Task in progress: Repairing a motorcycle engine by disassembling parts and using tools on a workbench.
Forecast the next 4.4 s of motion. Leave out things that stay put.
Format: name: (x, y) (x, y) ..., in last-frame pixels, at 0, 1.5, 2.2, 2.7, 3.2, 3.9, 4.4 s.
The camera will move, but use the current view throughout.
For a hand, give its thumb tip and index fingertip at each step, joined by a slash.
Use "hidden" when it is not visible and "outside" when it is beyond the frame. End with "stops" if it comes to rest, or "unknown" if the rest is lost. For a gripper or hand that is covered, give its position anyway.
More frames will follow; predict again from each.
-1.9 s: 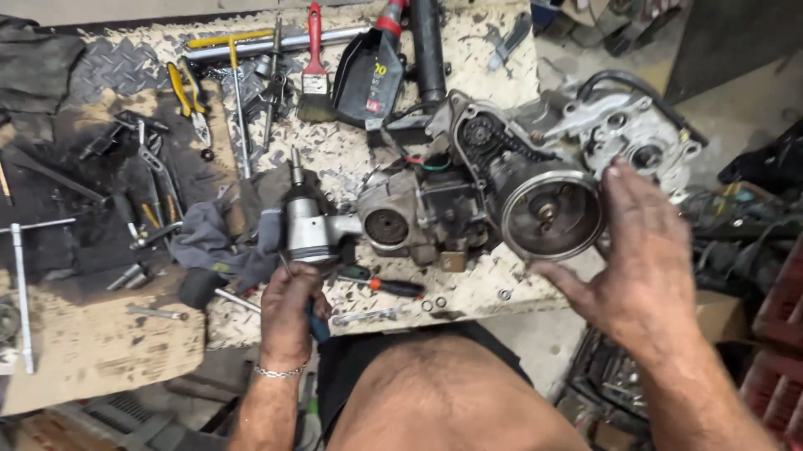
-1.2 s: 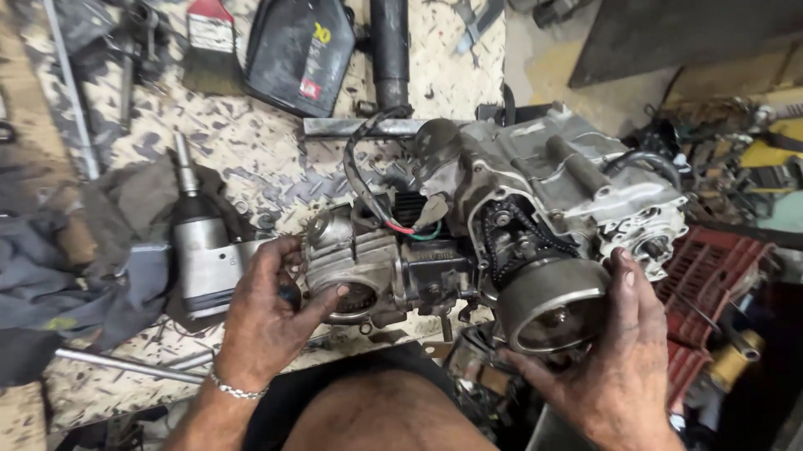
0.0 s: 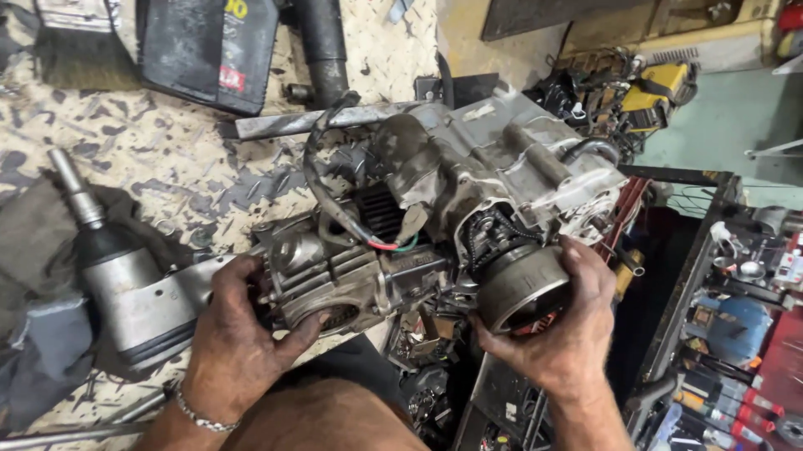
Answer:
blue-handled screwdriver: hidden hidden hidden hidden outside (480, 438) outside
round metal flywheel: (528, 289) (529, 285) (524, 280) (527, 280) (518, 268) (531, 264) (531, 264)
small dark cam sprocket: (329, 317) (322, 326) (322, 323) (325, 316) (333, 296) stops
left hand: (320, 321)/(254, 259) (311, 333)/(246, 266) (310, 332)/(242, 262) (316, 317)/(251, 255) (21, 416)/(34, 384) outside/(320, 393) (328, 306)/(272, 240)
right hand: (479, 319)/(570, 253) (468, 320)/(600, 247) (470, 312)/(571, 246) (476, 307)/(574, 243) (475, 302)/(506, 253) outside/(485, 435) outside/(413, 440)

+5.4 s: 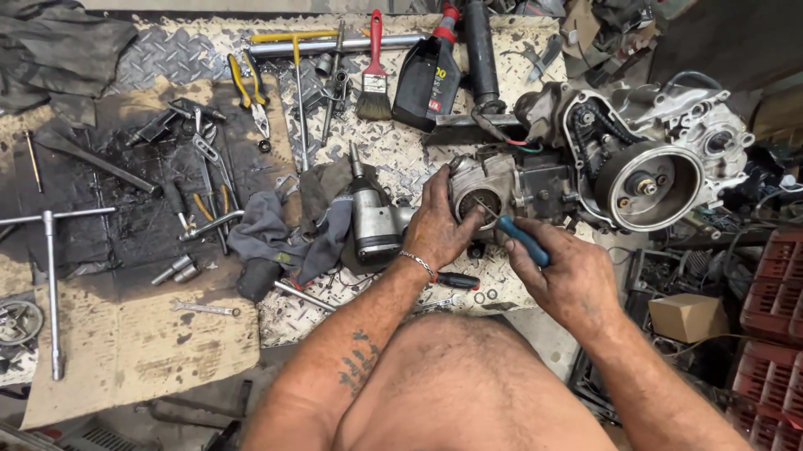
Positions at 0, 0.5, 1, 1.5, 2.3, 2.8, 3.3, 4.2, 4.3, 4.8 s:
blue-handled screwdriver: (509, 228) (521, 244) (513, 248) (514, 245) (515, 233) (523, 226) (514, 233) (512, 226) (513, 229) (522, 213)
right hand: (512, 247)/(517, 223) (526, 259)/(527, 237) (513, 261)/(516, 243) (509, 261)/(517, 242) (530, 255)/(522, 231) (541, 254)/(530, 227) (526, 252)/(517, 228) (520, 243)/(511, 219) (520, 242)/(511, 218) (528, 228)/(522, 204)

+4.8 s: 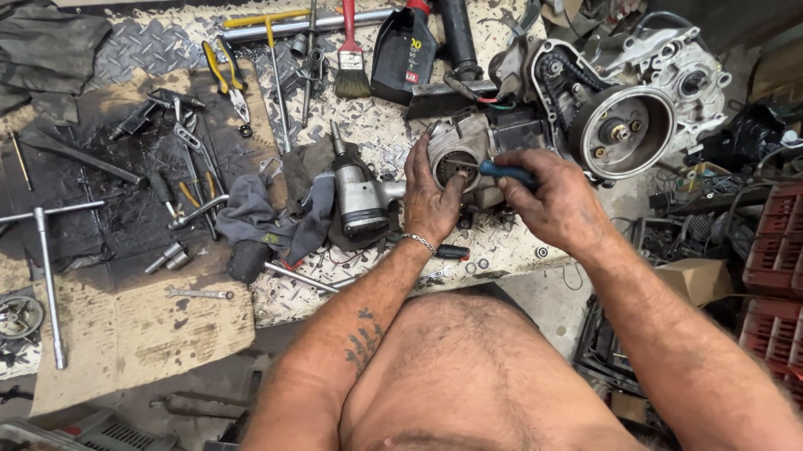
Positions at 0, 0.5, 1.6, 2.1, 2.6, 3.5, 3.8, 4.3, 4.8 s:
blue-handled screwdriver: (493, 169) (508, 179) (488, 195) (481, 186) (498, 179) hidden hidden (459, 142) (484, 153)
right hand: (500, 184)/(493, 160) (514, 198)/(513, 171) (497, 215)/(486, 193) (489, 204)/(479, 181) (505, 199)/(498, 177) (465, 184)/(471, 171) (442, 178)/(445, 173) (470, 150)/(455, 138) (497, 172)/(485, 153)

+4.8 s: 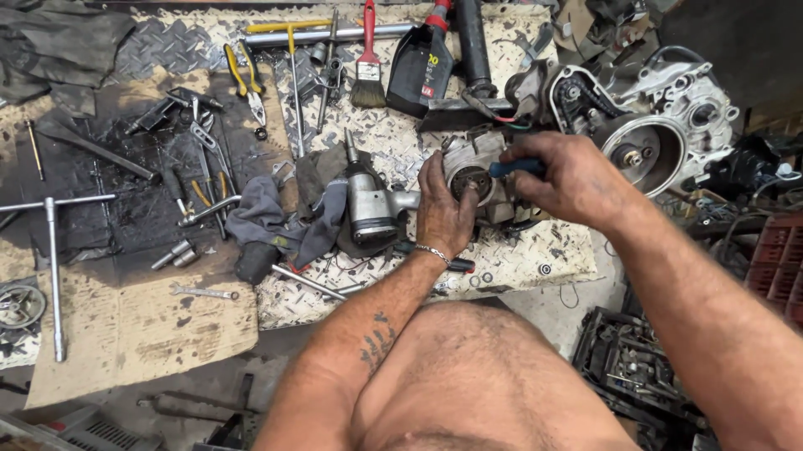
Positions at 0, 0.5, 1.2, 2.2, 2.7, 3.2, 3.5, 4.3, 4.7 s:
blue-handled screwdriver: (504, 168) (539, 178) (523, 213) (514, 189) (503, 189) (507, 189) (490, 197) (510, 190) (520, 186)
right hand: (516, 187)/(505, 168) (545, 199)/(539, 174) (531, 234)/(524, 210) (523, 219)/(515, 193) (516, 218)/(501, 202) (524, 216)/(507, 204) (511, 221)/(488, 214) (530, 213)/(508, 203) (538, 207)/(517, 199)

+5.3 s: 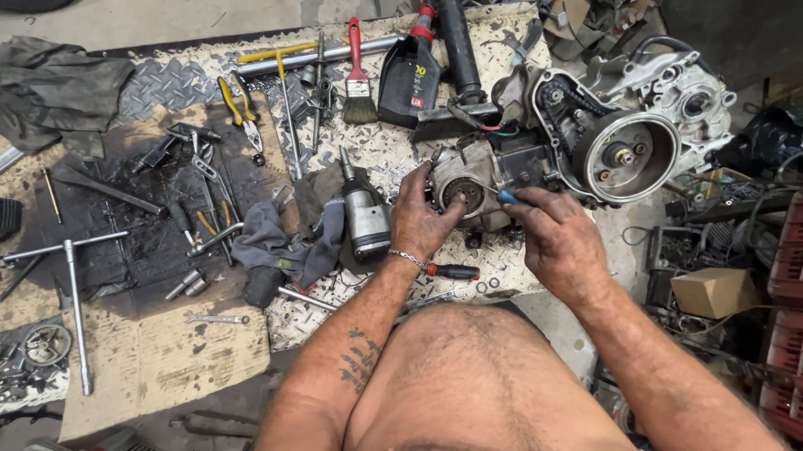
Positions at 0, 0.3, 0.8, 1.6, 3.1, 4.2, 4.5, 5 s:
blue-handled screwdriver: (508, 198) (490, 202) (474, 199) (500, 214) (486, 216) (490, 199) hidden hidden
right hand: (526, 218)/(507, 212) (509, 222)/(488, 216) (514, 202)/(478, 215) (505, 252)/(505, 226) (470, 241)/(478, 214) (506, 225)/(505, 207) (487, 211)/(482, 209) (477, 218)/(473, 208)

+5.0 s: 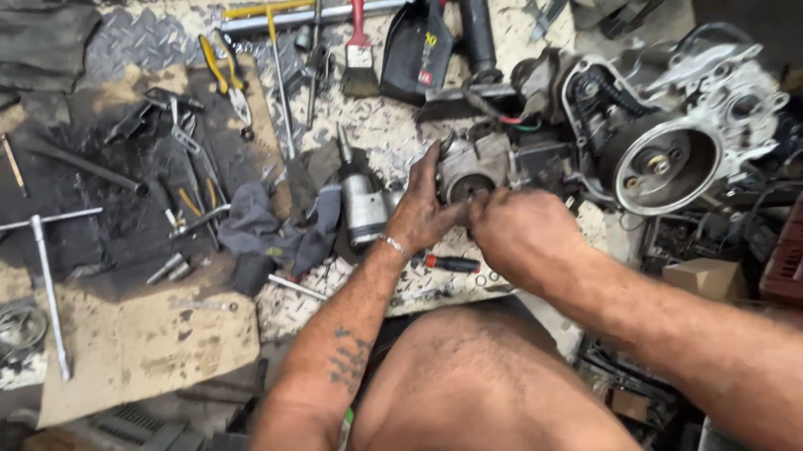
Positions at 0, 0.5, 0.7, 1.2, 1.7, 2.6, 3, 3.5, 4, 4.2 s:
blue-handled screwdriver: hidden hidden hidden hidden hidden (507, 297) (391, 263) (344, 273) (336, 277) (335, 277)
left hand: (469, 201)/(438, 139) (472, 202)/(438, 139) (470, 204)/(439, 140) (469, 204)/(437, 142) (467, 206)/(435, 142) (469, 300)/(473, 284) (408, 240)/(406, 246) (321, 236)/(340, 258) (320, 242)/(331, 260) (320, 243)/(335, 263)
right hand: (492, 220)/(486, 208) (499, 231)/(497, 217) (491, 218)/(501, 213) (507, 217)/(497, 209) (504, 215)/(492, 208) (526, 319)/(516, 281) (660, 229)/(780, 101) (638, 216)/(726, 113) (634, 211)/(729, 103) (631, 206)/(728, 99)

